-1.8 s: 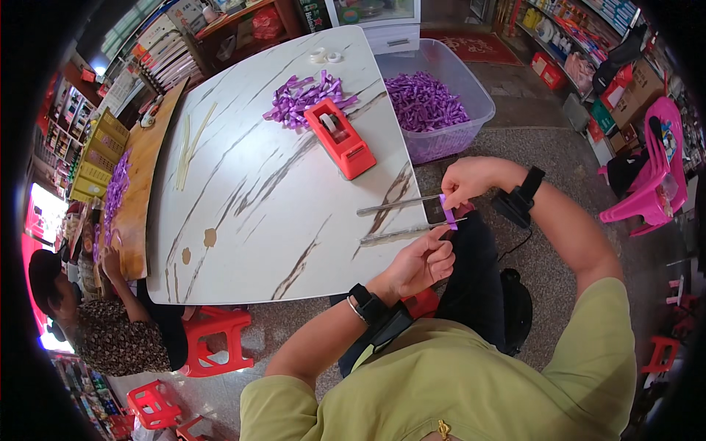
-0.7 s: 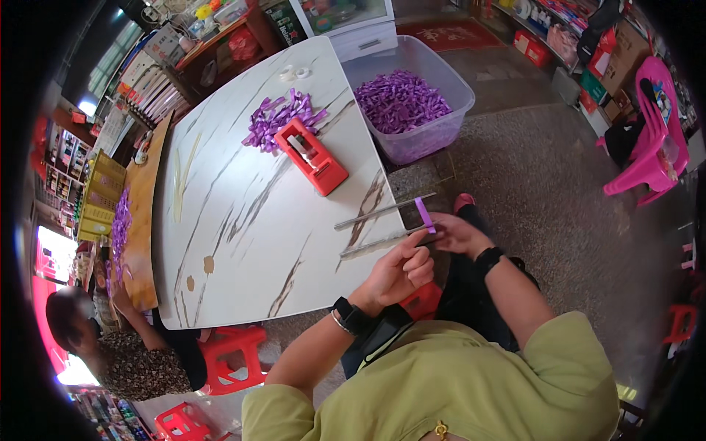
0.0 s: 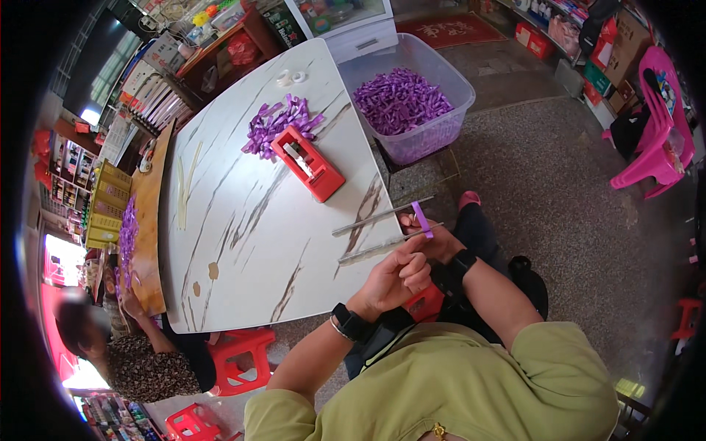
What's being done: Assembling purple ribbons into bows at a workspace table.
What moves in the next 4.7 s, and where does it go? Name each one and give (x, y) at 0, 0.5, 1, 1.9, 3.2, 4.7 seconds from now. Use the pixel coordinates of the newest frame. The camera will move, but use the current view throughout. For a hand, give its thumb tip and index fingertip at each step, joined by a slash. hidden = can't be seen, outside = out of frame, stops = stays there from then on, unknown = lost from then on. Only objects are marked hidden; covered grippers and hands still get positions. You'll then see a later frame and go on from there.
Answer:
right hand: (410, 216)/(403, 224) (421, 211)/(419, 219) (427, 205)/(426, 212) (435, 199)/(436, 204) (418, 215)/(410, 224) (427, 207)/(435, 211)

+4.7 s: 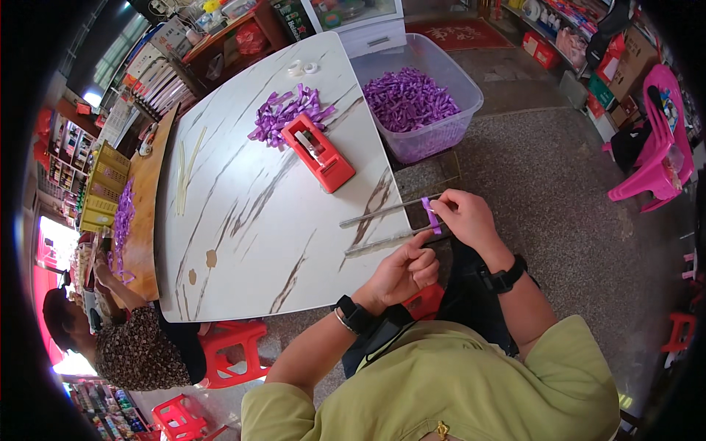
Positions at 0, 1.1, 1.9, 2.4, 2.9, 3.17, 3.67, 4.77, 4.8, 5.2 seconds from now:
purple ribbon bow: (431, 216) (432, 216) (429, 214) (431, 212) (519, 196) (484, 235) (446, 240) (416, 238) stops
left hand: (421, 251)/(438, 229) (421, 251)/(438, 229) (410, 234)/(406, 197) (412, 231)/(397, 192) (409, 232)/(398, 193) (443, 234)/(447, 195) (435, 244)/(440, 228) (404, 246)/(408, 231) (403, 246)/(408, 231) unknown
right hand: (435, 203)/(442, 208) (425, 211)/(420, 216) (428, 200)/(419, 211) (427, 201)/(419, 211) (520, 182)/(509, 190) (483, 227)/(471, 237) (468, 231)/(452, 251) (432, 253)/(431, 226) (430, 252)/(430, 226) (430, 246)/(427, 222)

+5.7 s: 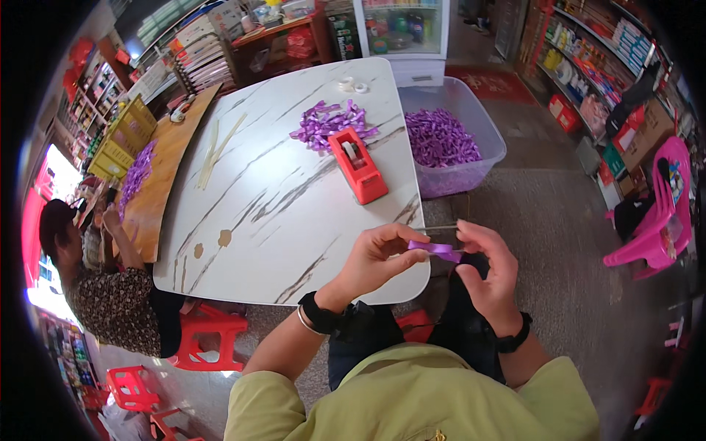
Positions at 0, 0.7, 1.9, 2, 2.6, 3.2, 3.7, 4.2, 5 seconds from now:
clear plastic bin of purple bows: (447, 137) (447, 137) (447, 137) (449, 133) (447, 136) (445, 136) (421, 108) stops
left hand: (417, 252)/(423, 239) (333, 121)/(326, 111) (471, 351)/(477, 343) (469, 352)/(477, 343) (472, 348)/(485, 332) (471, 343)/(478, 337) (486, 344)/(488, 332) (498, 343)/(503, 335) (501, 343)/(502, 337)
right hand: (457, 257)/(461, 238) (415, 274)/(421, 257) (474, 165)/(471, 174) (465, 164)/(462, 176) (447, 169)/(446, 173) (443, 174)/(438, 179) (373, 119)/(378, 90) (340, 154)/(314, 124) (332, 139)/(317, 127)

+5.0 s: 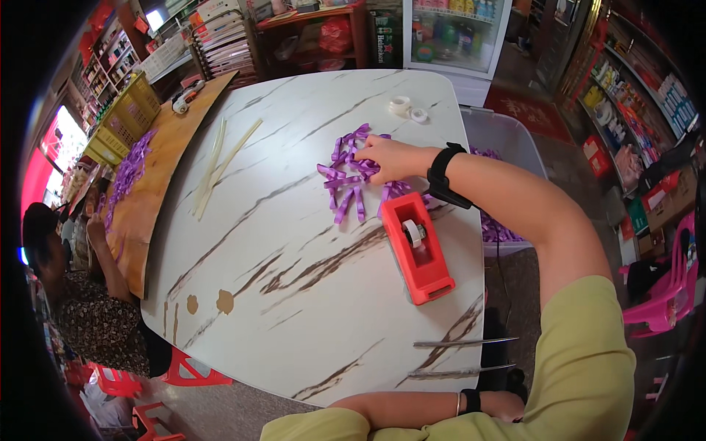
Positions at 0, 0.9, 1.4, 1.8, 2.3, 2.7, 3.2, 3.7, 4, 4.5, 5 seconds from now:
small pile of purple ribbon bows: (364, 172) (374, 172) (387, 169) (399, 149) stops
left hand: (511, 424)/(513, 417) (515, 426)/(514, 418) (518, 423)/(517, 416) (513, 431)/(514, 422) (506, 425)/(511, 414) (500, 409)/(507, 400) (442, 428)/(458, 418) (375, 397)/(385, 389) (377, 396)/(386, 388) (375, 392)/(383, 385) (375, 391)/(381, 384)
right hand: (374, 182)/(354, 159) (375, 194)/(367, 190) (356, 176)/(332, 165) (376, 128)/(368, 122) (675, 272)/(670, 254) unknown

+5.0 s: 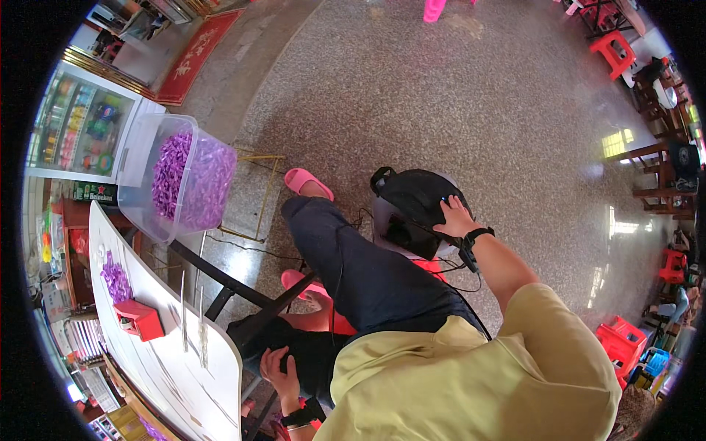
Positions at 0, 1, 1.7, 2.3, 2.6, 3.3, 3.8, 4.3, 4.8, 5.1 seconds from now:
left hand: (291, 359)/(286, 351) (290, 367)/(289, 365) (288, 362)/(286, 362) stops
right hand: (435, 229)/(445, 200) (413, 251)/(404, 243) (422, 257)/(419, 251) (422, 259)/(420, 254) (416, 247)/(416, 247) (235, 384)/(208, 383) (260, 385)/(221, 381) (230, 381)/(197, 377) (121, 366)/(100, 379) (85, 333)/(63, 341)

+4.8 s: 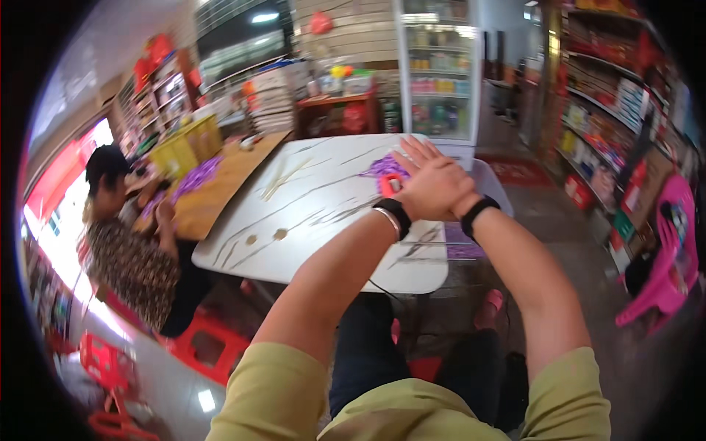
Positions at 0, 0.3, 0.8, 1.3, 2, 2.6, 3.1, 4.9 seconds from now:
left hand: (459, 208)/(467, 190) (487, 183)/(498, 170) (483, 163)/(498, 151) (456, 105)/(457, 86) (433, 139)/(450, 123) (182, 143)/(183, 154) (161, 149)/(157, 152) (207, 112)/(213, 107)
right hand: (413, 183)/(400, 153) (439, 155)/(431, 124) (473, 101)/(448, 90) (414, 123)/(408, 100) (416, 109)/(408, 89) (634, 139)/(648, 149) (700, 197)/(698, 216) unknown

